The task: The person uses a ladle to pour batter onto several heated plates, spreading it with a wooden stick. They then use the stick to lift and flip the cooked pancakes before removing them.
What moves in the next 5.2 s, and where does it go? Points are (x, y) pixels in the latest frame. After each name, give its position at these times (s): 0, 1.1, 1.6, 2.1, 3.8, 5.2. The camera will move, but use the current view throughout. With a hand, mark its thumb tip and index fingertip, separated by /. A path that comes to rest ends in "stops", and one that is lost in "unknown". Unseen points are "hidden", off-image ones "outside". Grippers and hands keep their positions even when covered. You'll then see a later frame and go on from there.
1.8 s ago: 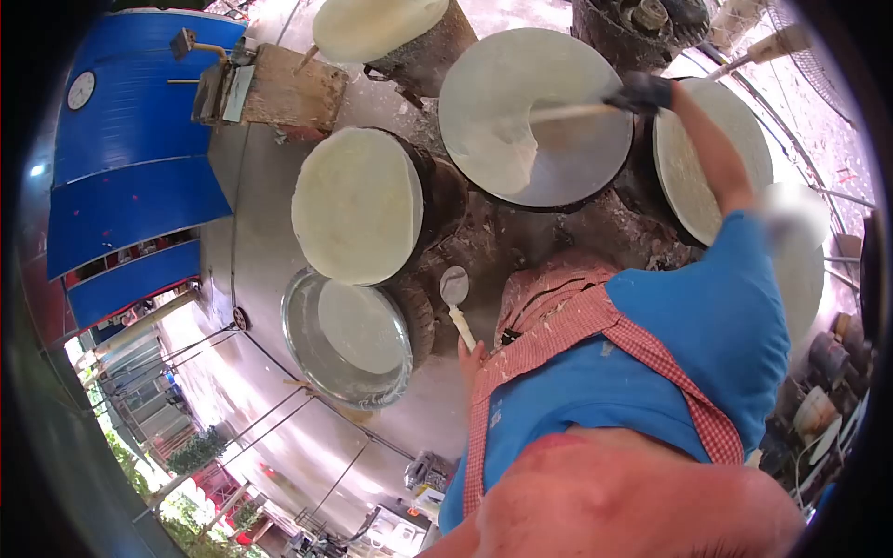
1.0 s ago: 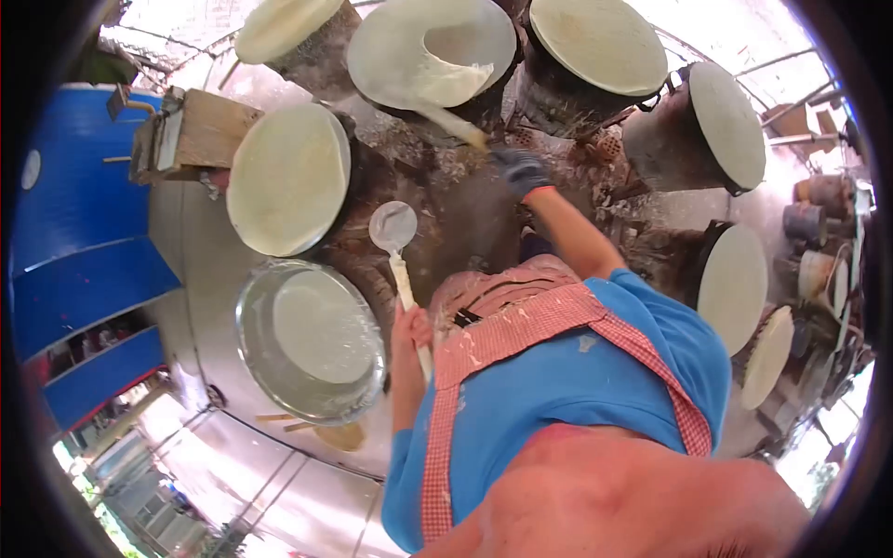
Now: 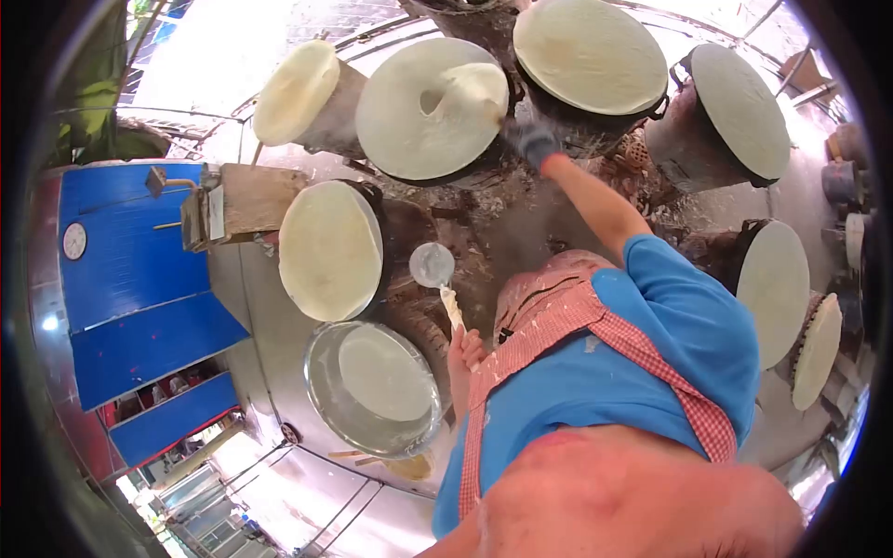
metal ladle with pale handle: (445, 293) (421, 293) (391, 212) (409, 200) (373, 337) (408, 411)
long flat wooden stick: (481, 100) (484, 60) (458, 107) (455, 146) hidden (365, 391)
large thin round pancake: (331, 250) (331, 250) (331, 250) (331, 250) (258, 109) (292, 97)
left hand: (459, 329)/(465, 347) (434, 323)/(437, 320) (402, 226)/(403, 243) (434, 219)/(441, 238) (401, 363)/(406, 371) (413, 407)/(415, 407)
right hand: (514, 135)/(513, 130) (520, 104)/(516, 102) (527, 121)/(527, 107) (539, 173)/(529, 163) (244, 51)/(251, 52) (364, 370)/(361, 360)

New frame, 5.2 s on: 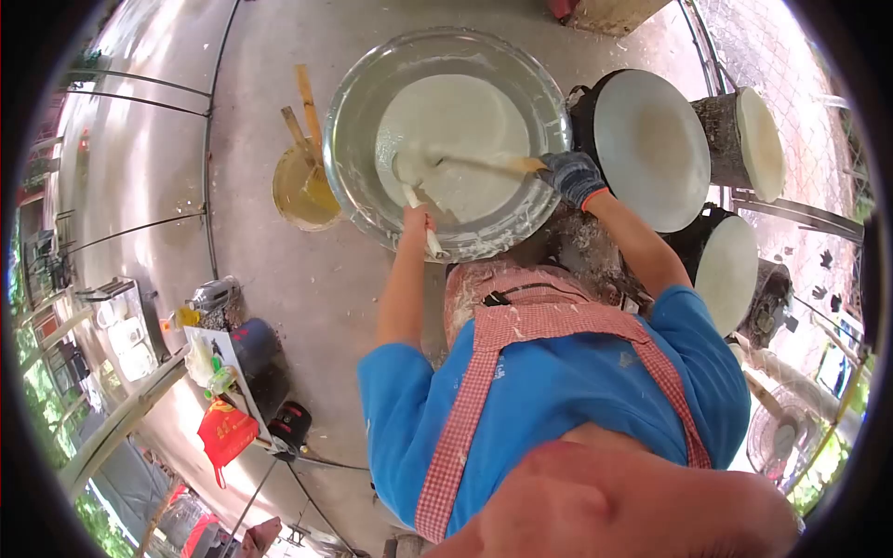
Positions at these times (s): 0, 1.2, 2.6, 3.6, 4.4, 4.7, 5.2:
metal ladle with pale handle: (414, 195) (335, 184) (702, 124) (593, 167) (549, 213) (528, 225) (506, 244)
long flat wooden stick: (486, 162) (488, 149) (702, 181) (675, 154) (680, 161) (649, 157) (646, 158)
left hand: (425, 205)/(421, 204) (340, 269)/(341, 269) (673, 155)/(686, 128) (565, 228)/(562, 190) (555, 268)/(538, 238) (539, 276)/(522, 247) (523, 290)/(506, 271)
right hand: (540, 179)/(547, 171) (574, 243)/(572, 224) (691, 236)/(692, 230) (677, 213)/(674, 208) (693, 200)/(691, 195) (684, 206)/(681, 203) (677, 186)/(674, 185)

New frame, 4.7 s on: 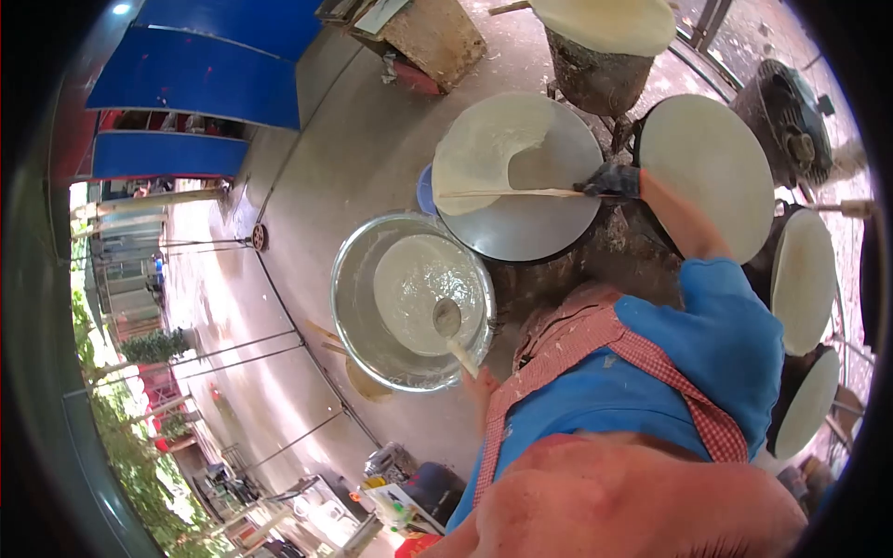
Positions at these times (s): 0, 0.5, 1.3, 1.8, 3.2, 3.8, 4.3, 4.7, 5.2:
metal ladle with pale handle: (455, 343) (456, 361) (451, 388) (432, 395) (490, 367) (492, 372) (465, 376) (454, 319) (504, 271)
long flat wooden stick: (511, 193) (525, 183) (544, 214) (501, 279) (567, 215) (514, 194) (597, 153) (579, 171) (554, 248)
left hand: (486, 370)/(466, 357) (489, 383)/(474, 375) (483, 409)/(469, 400) (453, 419)/(445, 412) (497, 401)/(493, 412) (494, 404)/(493, 417) (468, 400)/(473, 392) (461, 338)/(457, 355) (506, 284)/(501, 299)
right hand: (584, 184)/(582, 183) (573, 168)/(572, 167) (619, 190)/(608, 184) (550, 323)/(552, 309) (602, 256)/(600, 250) (574, 222)/(580, 216) (619, 211)/(616, 208) (621, 229)/(619, 217) (604, 304)/(604, 290)

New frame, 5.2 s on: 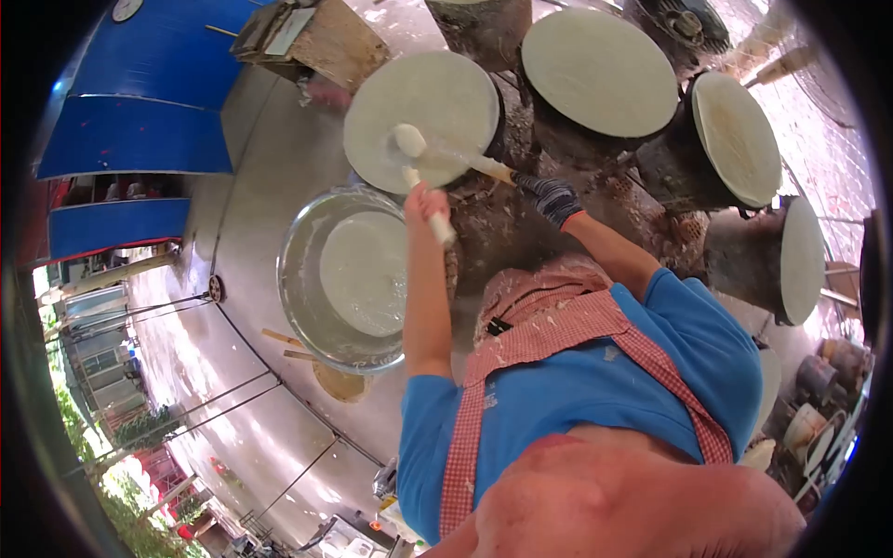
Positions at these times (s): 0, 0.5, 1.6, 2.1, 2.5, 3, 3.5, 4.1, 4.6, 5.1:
metal ladle with pale handle: (414, 179) (462, 220) hidden hidden hidden (476, 208) (386, 313) (381, 326) (273, 372) (276, 400)
long flat wooden stick: (460, 155) (518, 194) hidden hidden hidden hidden (391, 114) (374, 287) (323, 291) (318, 307)
large thin round pancake: (735, 138) (735, 138) hidden hidden hidden outside stops
left hand: (420, 191)/(419, 208) (473, 259)/(473, 282) unknown
right hand: (529, 192)/(525, 180) (584, 247)/(590, 230) unknown

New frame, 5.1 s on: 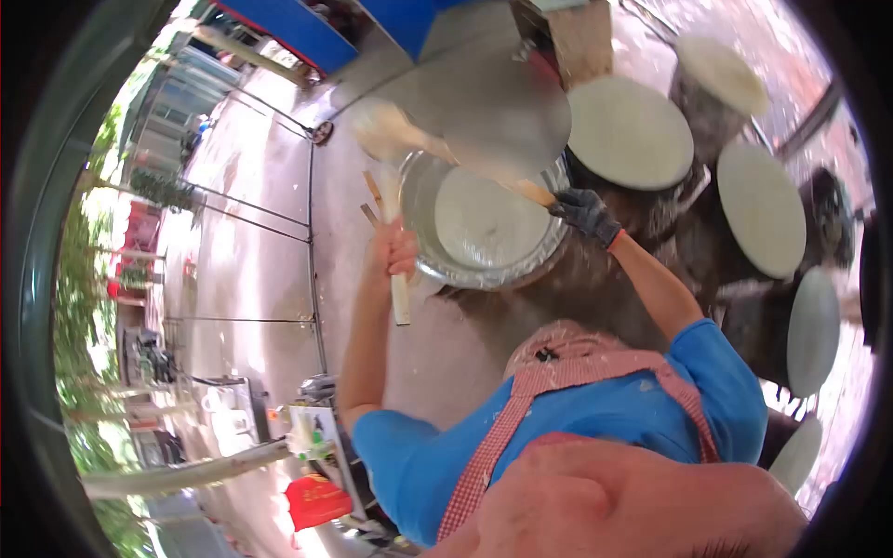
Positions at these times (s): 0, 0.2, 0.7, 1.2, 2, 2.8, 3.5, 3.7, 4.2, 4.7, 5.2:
metal ladle with pale handle: (389, 188) (445, 202) (742, 321) (831, 340) (801, 284) (796, 290) (758, 302) (745, 299) (723, 298) (710, 282) (724, 256)
long flat wooden stick: (481, 167) (549, 218) (732, 378) (824, 395) (825, 384) (827, 360) (838, 330) (812, 332) (795, 350) (788, 414) (791, 370)
left hand: (391, 214)/(390, 218) (434, 227)/(429, 242) (732, 310)/(741, 327) (822, 350)/(824, 338) (777, 284)/(789, 275) (775, 299)/(788, 285) (741, 333)/(747, 307) (729, 333)/(730, 309) (712, 337)/(710, 314) (697, 316)/(694, 294) (694, 276)/(703, 268)
right hand: (559, 203)/(556, 193) (610, 268)/(612, 258) (711, 447)/(716, 444) (789, 436)/(797, 433) (810, 376)/(811, 380) (810, 385)/(808, 382) (821, 382)/(820, 378) (809, 384)/(808, 383) (805, 397)/(800, 402) (776, 477)/(772, 483) (764, 393)/(766, 390)

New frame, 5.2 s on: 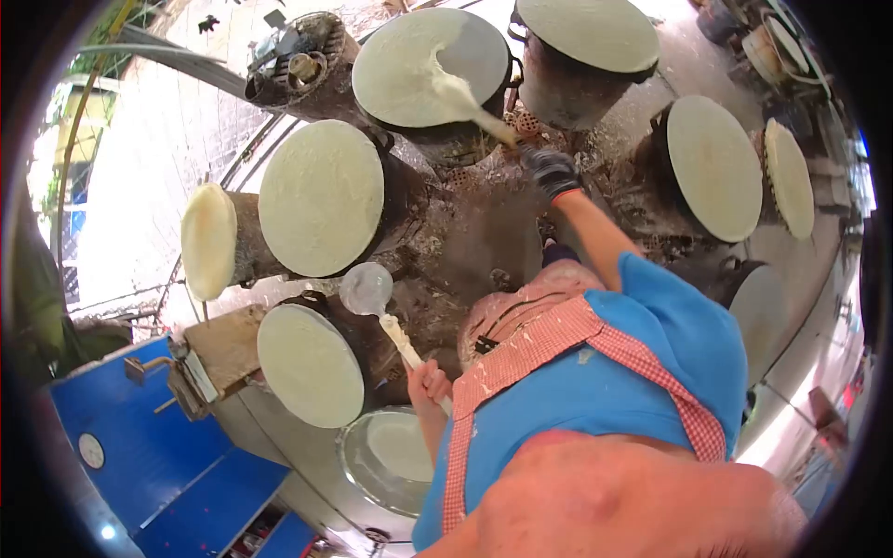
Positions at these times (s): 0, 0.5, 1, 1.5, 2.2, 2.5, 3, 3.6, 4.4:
metal ladle with pale handle: (389, 321) (390, 318) (428, 246) (429, 251) (408, 230) (392, 158) (434, 114) (549, 198) (652, 240)
long flat wooden stick: (481, 116) (493, 79) (476, 81) (458, 35) (481, 34) (479, 59) (471, 92) (585, 159) (701, 239)
left hand: (422, 366)/(411, 349) (431, 364)/(416, 337) (450, 295)/(453, 316) (461, 289)/(450, 273) (418, 260)/(421, 240) (401, 182)/(400, 182) (446, 137)/(446, 150) (534, 216)/(523, 236) (628, 256)/(646, 270)
right hand: (521, 157)/(516, 148) (506, 119)/(509, 121) (509, 119)/(510, 113) (492, 65)/(488, 69) (512, 53)/(518, 49) (523, 72)/(527, 68) (540, 131)/(531, 120) (627, 242)/(634, 227) (702, 313)/(709, 305)

